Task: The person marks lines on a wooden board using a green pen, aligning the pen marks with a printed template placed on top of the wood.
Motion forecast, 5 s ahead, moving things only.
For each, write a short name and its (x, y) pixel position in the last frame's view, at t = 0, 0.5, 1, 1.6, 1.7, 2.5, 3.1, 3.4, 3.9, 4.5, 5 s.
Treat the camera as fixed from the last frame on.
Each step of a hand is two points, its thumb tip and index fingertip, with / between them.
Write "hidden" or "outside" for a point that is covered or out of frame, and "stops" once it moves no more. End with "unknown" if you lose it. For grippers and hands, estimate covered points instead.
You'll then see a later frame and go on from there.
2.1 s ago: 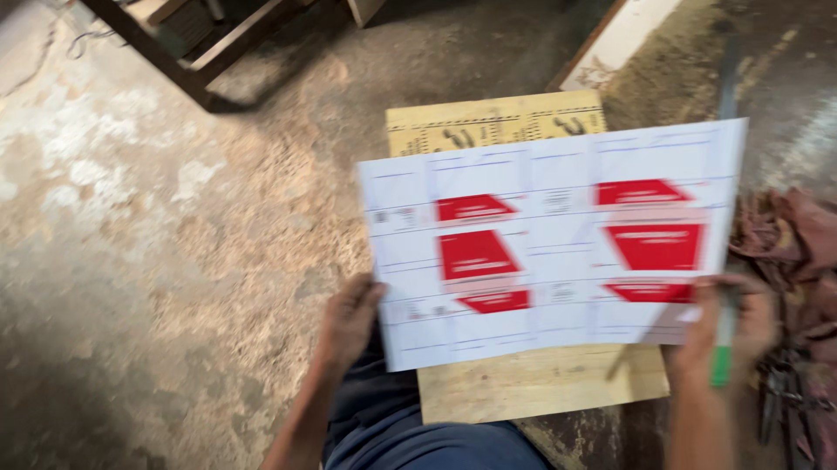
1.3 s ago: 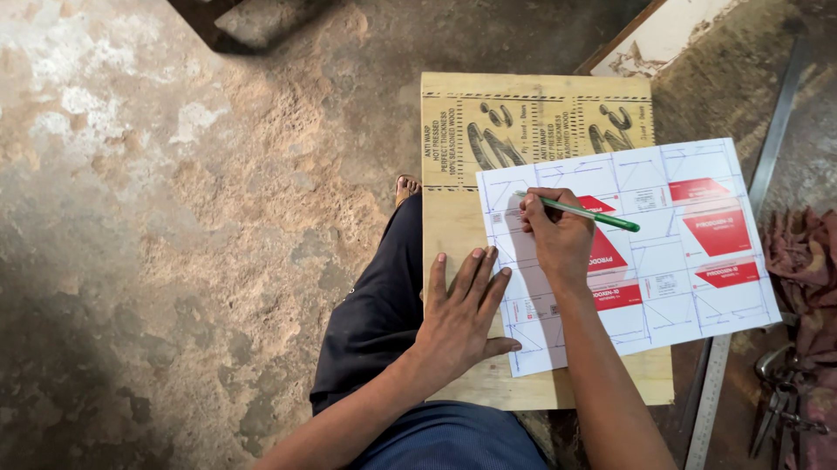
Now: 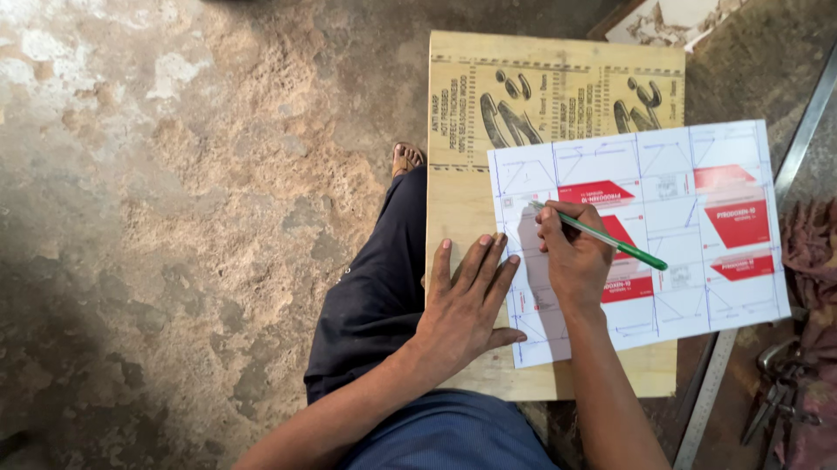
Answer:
white and red printed template sheet: (637, 240) (637, 241) (635, 239) (639, 238) (639, 239) (635, 235) (631, 234) (632, 229) (635, 231) (604, 256) (599, 255)
green pen: (600, 236) (597, 236) (601, 264) (596, 287) (599, 288) (601, 337) (598, 348) (605, 369) (594, 378) (627, 243) (619, 182)
left hand: (523, 340)/(509, 258) (523, 339)/(509, 256) (521, 339)/(508, 255) (520, 339)/(508, 254) (520, 338)/(508, 255) (518, 334)/(506, 253) (516, 337)/(504, 253) (514, 333)/(503, 252) (515, 332)/(504, 250) (473, 352)/(461, 264) (476, 351)/(463, 265)
right hand: (544, 206)/(547, 203) (540, 211)/(541, 210) (548, 237)/(551, 236) (543, 259)/(547, 255) (545, 258)/(548, 255) (544, 298)/(547, 293) (545, 314)/(546, 308) (551, 333)/(554, 328) (539, 343)/(541, 332) (573, 221)/(574, 217) (562, 164)/(563, 166)

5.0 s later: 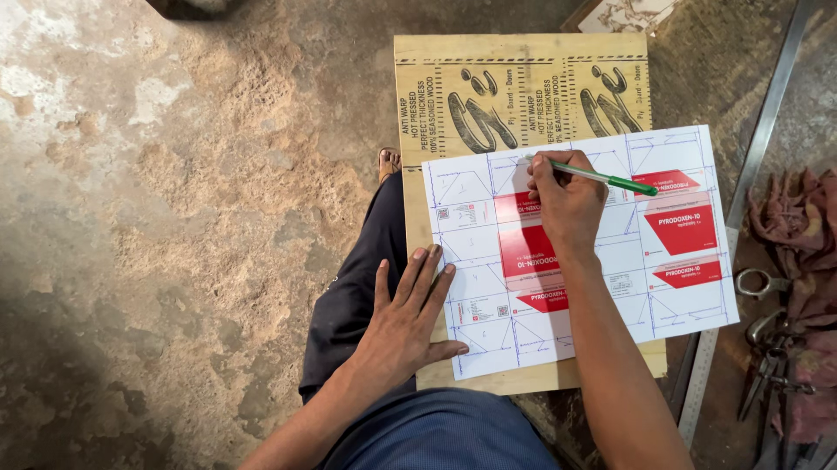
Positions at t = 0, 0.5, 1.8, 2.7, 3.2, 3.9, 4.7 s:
green pen: (595, 176) (580, 187) (580, 226) (585, 268) (597, 308) (597, 337) (597, 347)
right hand: (538, 162)/(539, 164) (522, 174)/(523, 174) (527, 210)/(529, 210) (530, 249)/(532, 246) (534, 278)/(537, 275) (535, 307)/(538, 298) (541, 319)/(543, 311)

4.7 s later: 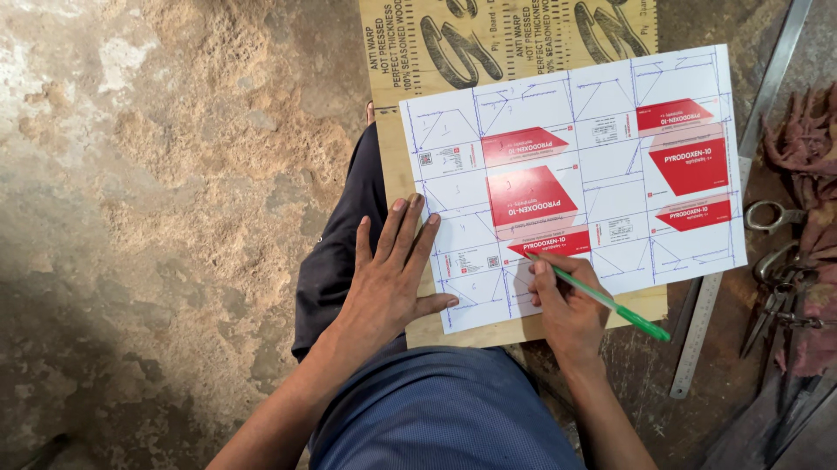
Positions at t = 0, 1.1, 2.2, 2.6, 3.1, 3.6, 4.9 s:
white and red printed template sheet: (575, 187) (576, 181) (576, 174) (551, 189) (544, 209) (542, 205) (539, 201)
green pen: (600, 296) (597, 331) (622, 337) (663, 339) (652, 123) (649, 123) (642, 128)
left hand: (455, 307)/(431, 220) (455, 306)/(430, 218) (455, 304)/(429, 216) (424, 308)/(396, 221) (561, 228)/(555, 181) (561, 223)/(552, 177) (559, 217)/(549, 172)
right hand: (541, 271)/(543, 263) (534, 303)/(536, 291) (559, 305)/(562, 296) (593, 293)/(597, 286) (581, 104)/(583, 104) (583, 107)/(584, 109) (573, 112)/(573, 113)

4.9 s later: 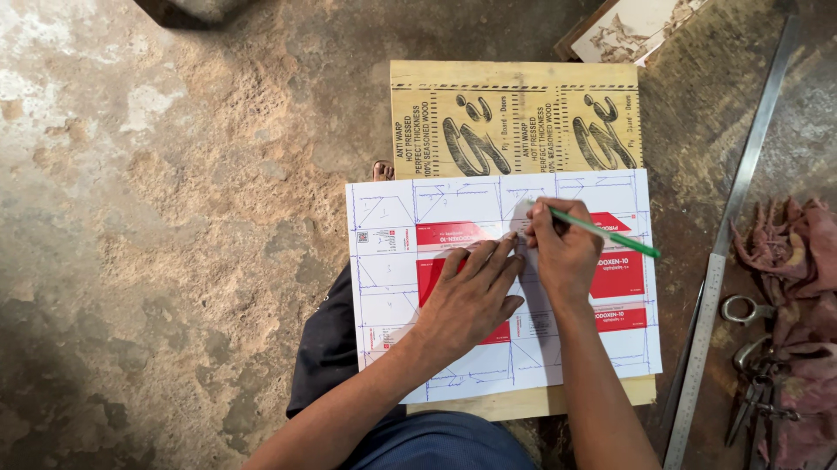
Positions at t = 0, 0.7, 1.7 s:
green pen: (596, 230) (589, 255) (598, 297)
right hand: (538, 208)/(539, 209) (533, 230)/(534, 231) (542, 269)/(545, 268)

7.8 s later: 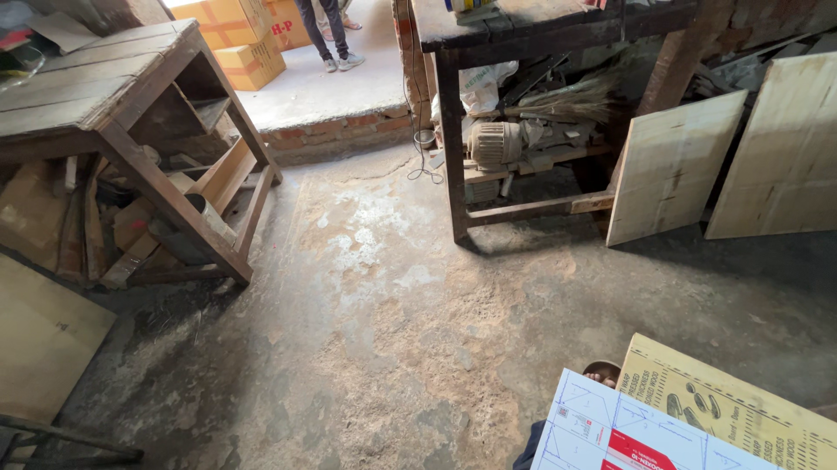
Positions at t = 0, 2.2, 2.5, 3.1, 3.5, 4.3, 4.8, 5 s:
white and red printed template sheet: hidden (671, 467) outside outside stops

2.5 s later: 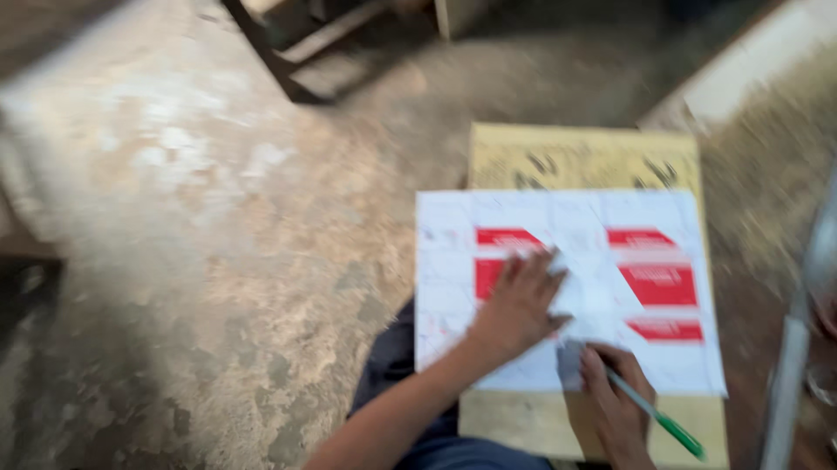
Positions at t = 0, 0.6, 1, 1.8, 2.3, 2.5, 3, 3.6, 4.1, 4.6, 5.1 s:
white and red printed template sheet: (565, 290) (555, 285) (552, 284) (552, 280) (551, 281) (552, 282) (550, 281) (528, 312) (522, 323) (522, 323) (529, 319)
green pen: (643, 405) (648, 374) (626, 372) (638, 402) (644, 404) (629, 414) (633, 412) (690, 326) (661, 273) (664, 275) (645, 278)
left hand: (565, 322)/(560, 274) (565, 319)/(560, 274) (564, 317)/(558, 272) (564, 320)/(559, 275) (564, 321)/(558, 276) (564, 320)/(557, 275) (564, 320)/(557, 274) (536, 348)/(535, 301) (558, 329)/(549, 302) (573, 329)/(569, 289) (574, 327)/(570, 287)
right hand: (588, 358)/(589, 350) (591, 337)/(595, 333) (574, 336)/(578, 333) (585, 367)/(588, 361) (587, 367)/(589, 362) (574, 374)/(578, 366) (574, 371)/(578, 369) (635, 295)/(637, 289) (614, 249)/(614, 250) (615, 251)/(615, 251) (596, 257)/(597, 258)

